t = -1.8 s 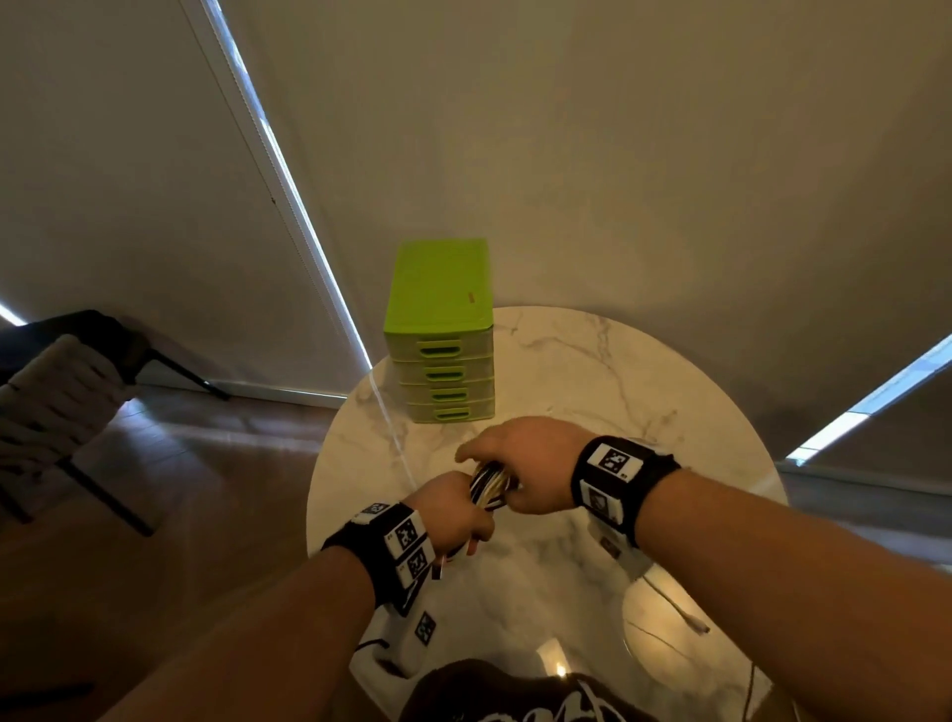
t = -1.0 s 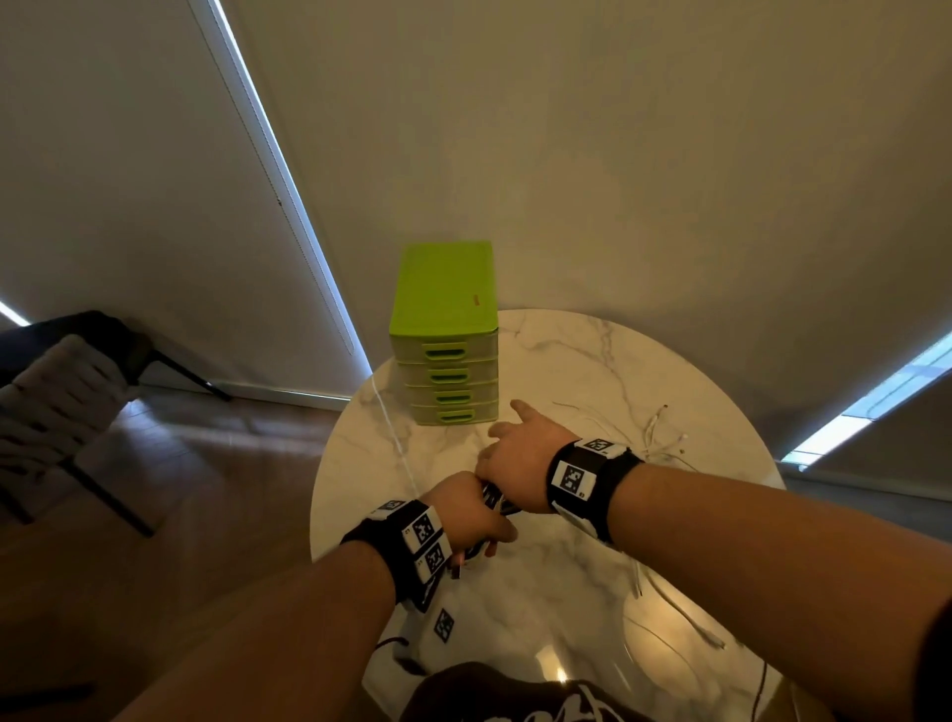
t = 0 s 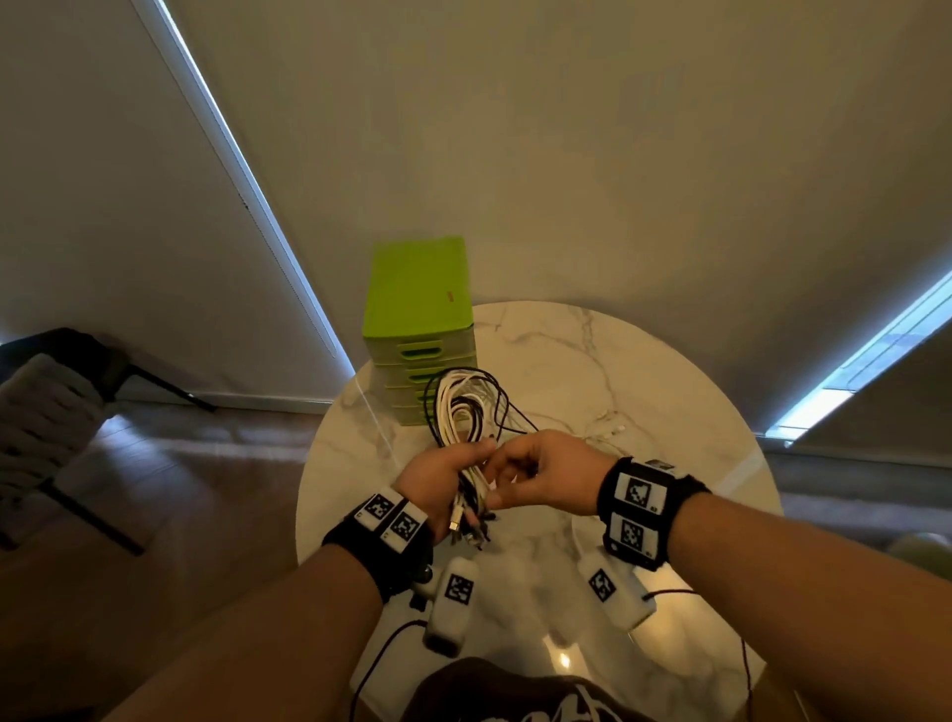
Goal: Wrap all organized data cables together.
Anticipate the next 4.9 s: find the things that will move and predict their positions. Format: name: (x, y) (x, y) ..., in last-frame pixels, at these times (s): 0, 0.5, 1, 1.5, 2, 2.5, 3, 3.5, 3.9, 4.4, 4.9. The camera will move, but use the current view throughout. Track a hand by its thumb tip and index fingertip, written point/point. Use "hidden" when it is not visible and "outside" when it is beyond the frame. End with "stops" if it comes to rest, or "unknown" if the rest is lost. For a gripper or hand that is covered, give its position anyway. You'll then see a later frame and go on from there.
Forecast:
bundle of black and white data cables: (467, 447) (471, 448) (485, 477) (480, 496) (457, 454) (452, 442) (450, 447) (448, 442) (475, 440) (488, 453) (488, 470)
left hand: (497, 443)/(503, 463) (495, 433)/(502, 457) (493, 498)/(490, 523) (480, 522)/(476, 527) (455, 503)/(438, 512) (493, 431)/(478, 466) (481, 423)/(480, 450) (476, 418)/(464, 454) (493, 449)/(489, 451) (513, 467)/(501, 468) (512, 495)/(496, 495)
right hand: (483, 503)/(491, 490) (468, 498)/(503, 504) (503, 479)/(447, 444) (492, 485)/(491, 473) (522, 453)/(544, 468) (490, 426)/(491, 465) (511, 533)/(499, 532) (521, 532)/(513, 479) (464, 450)/(460, 393) (496, 433)/(497, 419) (505, 457)/(486, 442)

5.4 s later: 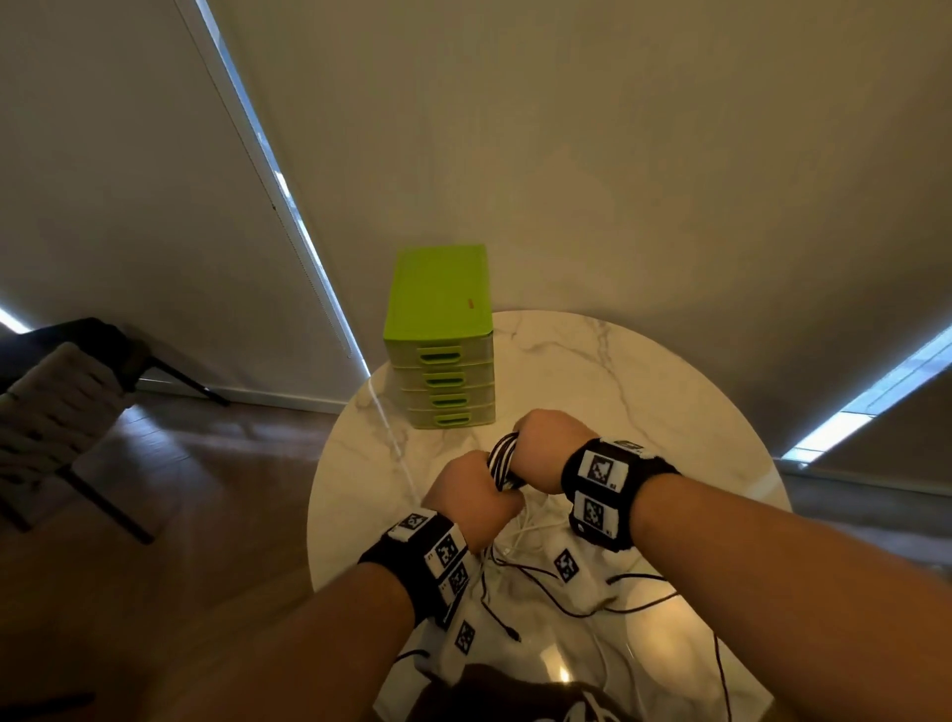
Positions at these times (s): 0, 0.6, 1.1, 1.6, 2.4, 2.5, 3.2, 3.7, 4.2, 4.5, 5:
bundle of black and white data cables: (503, 469) (481, 453) (477, 449) (475, 445) (450, 430) (449, 434) (471, 447) (500, 477) (505, 484) (498, 480) (509, 485)
left hand: (514, 494)/(506, 491) (519, 450)/(528, 443) (511, 433)/(523, 429) (503, 427)/(506, 433) (454, 380)/(452, 401) (453, 387)/(451, 406) (519, 493)/(487, 465) (515, 522)/(502, 517) (520, 533)/(508, 520) (511, 526)/(508, 517) (522, 526)/(507, 515)
right hand: (527, 454)/(529, 464) (488, 430)/(494, 395) (503, 489)/(489, 433) (503, 480)/(493, 432) (519, 497)/(529, 491) (521, 500)/(538, 496) (503, 460)/(506, 442) (528, 464)/(495, 411) (515, 476)/(489, 440) (512, 463)/(481, 435) (515, 463)/(504, 444)

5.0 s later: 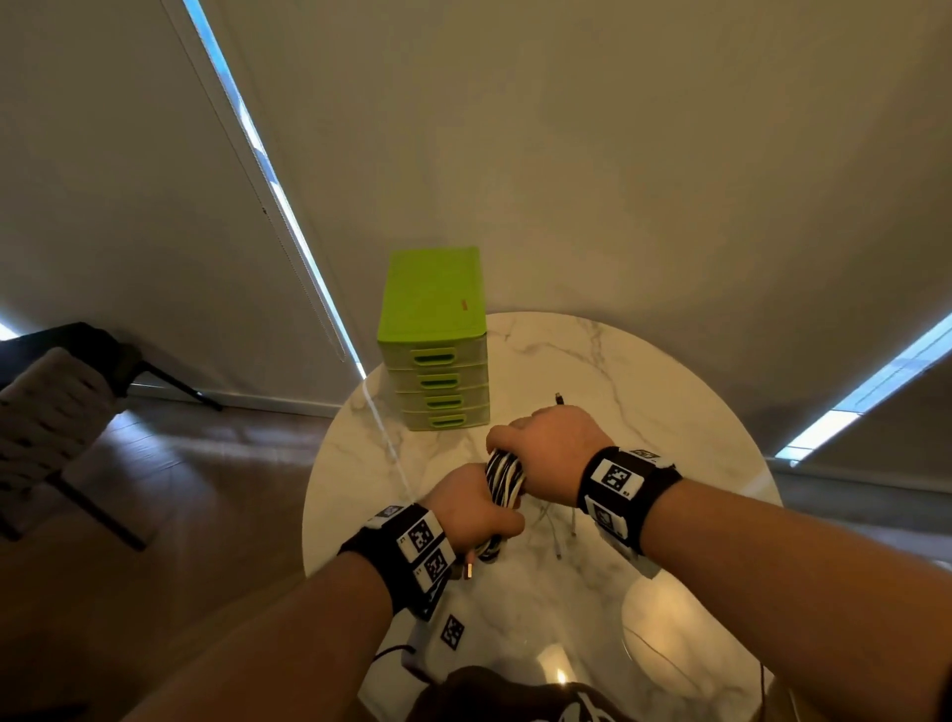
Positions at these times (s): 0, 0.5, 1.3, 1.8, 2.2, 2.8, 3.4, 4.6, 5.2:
bundle of black and white data cables: (503, 485) (505, 490) (486, 450) (496, 442) (494, 436) (499, 490) (507, 512) (483, 454) (484, 448)
left hand: (516, 526)/(501, 515) (546, 517)/(517, 515) (502, 470)/(511, 463) (514, 444)/(521, 450) (496, 459)/(507, 466) (505, 517)/(498, 526) (526, 541)/(508, 541) (490, 438)/(498, 449) (513, 445)/(507, 457)
right hand: (509, 463)/(498, 444) (524, 482)/(515, 475) (513, 469)/(531, 463) (493, 505)/(533, 504) (487, 500)/(528, 499) (519, 498)/(476, 446) (523, 494)/(509, 470) (509, 473)/(504, 469) (510, 483)/(516, 477)

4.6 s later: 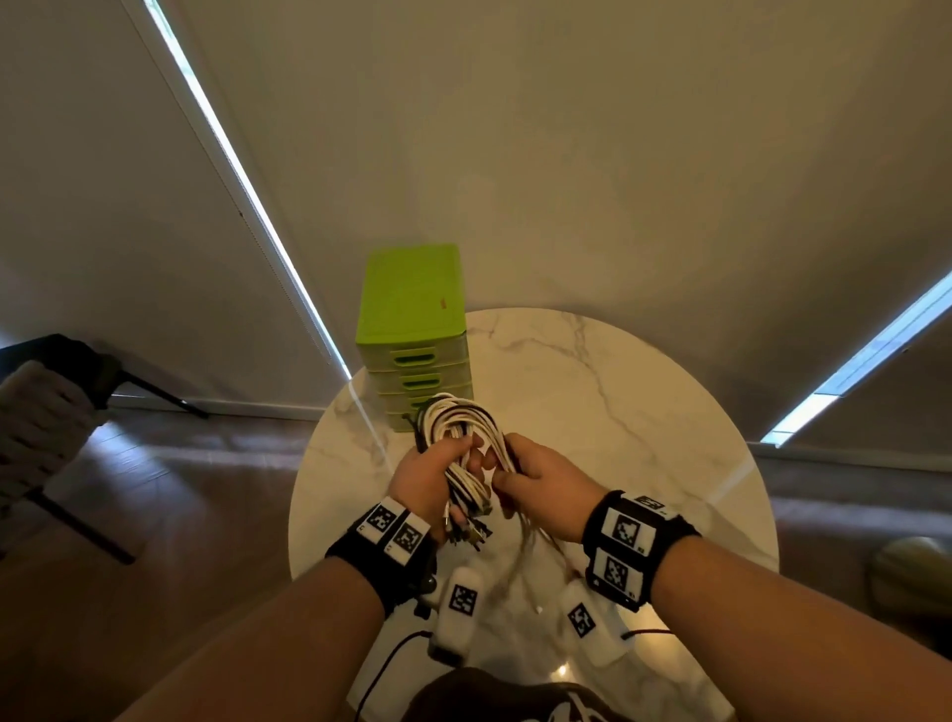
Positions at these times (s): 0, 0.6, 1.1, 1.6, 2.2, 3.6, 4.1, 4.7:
bundle of black and white data cables: (464, 454) (465, 447) (456, 441) (478, 458) (522, 476) (447, 462) (443, 473) (453, 469)
left hand: (471, 438)/(480, 448) (494, 444)/(488, 456) (480, 443)/(479, 456) (504, 477)/(506, 462) (548, 503)/(545, 487) (453, 486)/(455, 489) (463, 507)/(463, 497) (479, 487)/(488, 474)
right hand: (491, 472)/(485, 468) (492, 482)/(499, 475) (510, 449)/(506, 390) (499, 435)/(473, 389) (532, 457)/(504, 432) (450, 453)/(460, 429) (455, 459)/(436, 434) (468, 462)/(472, 404)

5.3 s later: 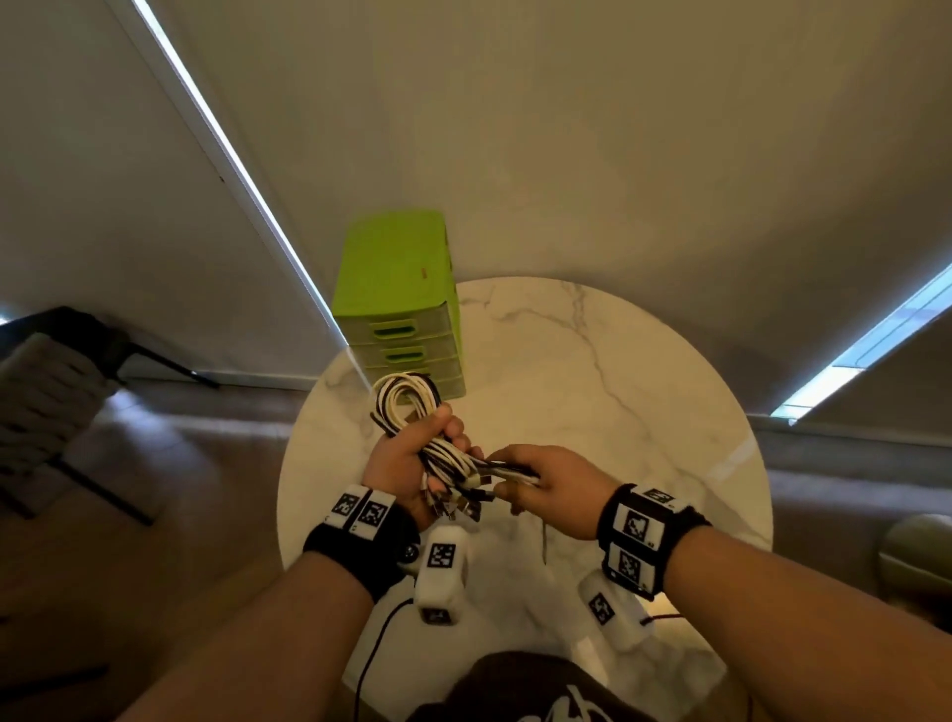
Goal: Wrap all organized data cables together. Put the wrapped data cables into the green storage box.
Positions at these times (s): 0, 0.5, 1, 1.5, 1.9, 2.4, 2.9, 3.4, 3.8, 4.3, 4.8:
bundle of black and white data cables: (434, 444) (422, 417) (467, 447) (456, 436) (475, 460) (469, 436) (493, 468) (500, 456) (495, 471) (497, 448) (500, 457)
left hand: (455, 413)/(453, 420) (435, 427)/(430, 437) (487, 478)/(478, 439) (482, 459)/(492, 445) (505, 482)/(521, 457) (497, 468)/(504, 455) (469, 450)/(476, 427) (472, 462)/(479, 437) (480, 518)/(491, 447) (475, 466)/(470, 438) (482, 478)/(483, 439)
right hand: (497, 483)/(484, 466) (478, 457)/(466, 462) (500, 453)/(475, 461) (480, 434)/(477, 416) (472, 452)/(460, 442) (478, 434)/(466, 409) (485, 450)/(480, 464) (491, 488)/(479, 457) (489, 504)/(477, 465) (483, 450)/(479, 443) (485, 463)/(485, 451)

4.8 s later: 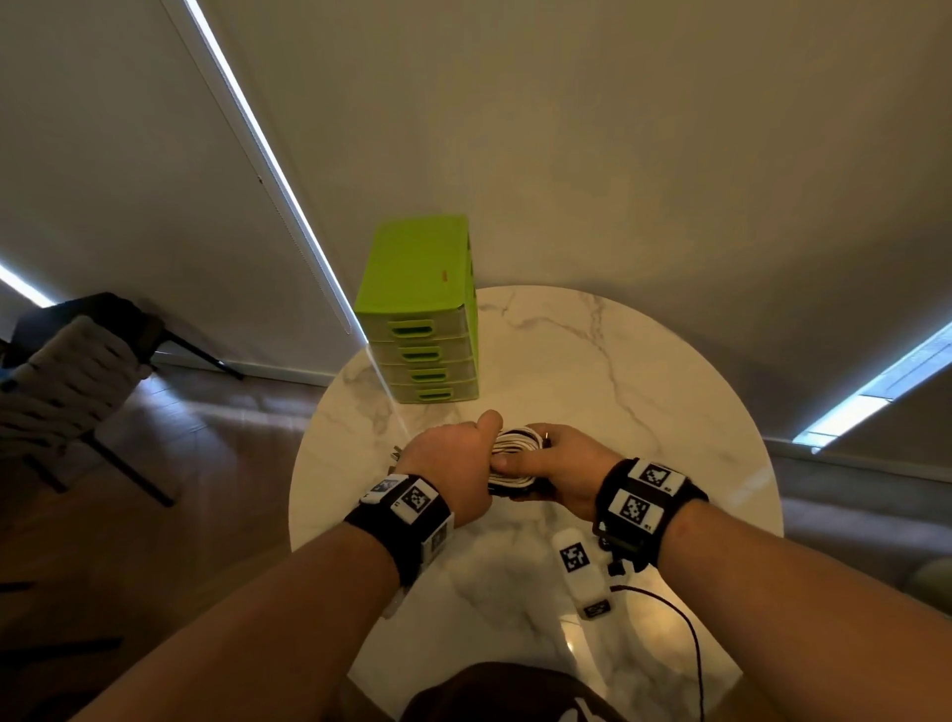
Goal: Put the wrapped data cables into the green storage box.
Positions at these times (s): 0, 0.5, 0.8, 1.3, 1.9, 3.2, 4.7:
bundle of black and white data cables: (507, 459) (495, 457) (481, 449) (402, 311) (412, 284) (414, 284) (426, 424)
clear plastic drawer with green handle: (434, 395) (434, 395) (434, 395) (434, 395) (420, 387) (418, 409) (419, 427)
left hand: (488, 478)/(491, 439) (476, 483)/(478, 439) (467, 465)/(466, 435) (389, 331)/(385, 310) (392, 319)/(401, 294) (395, 315)/(401, 290) (407, 440)/(420, 410)
right hand: (491, 462)/(493, 451) (482, 463)/(485, 447) (472, 454)/(475, 438) (451, 351)/(437, 365) (430, 394)/(426, 388) (426, 417)/(465, 424) (475, 406)/(465, 406)

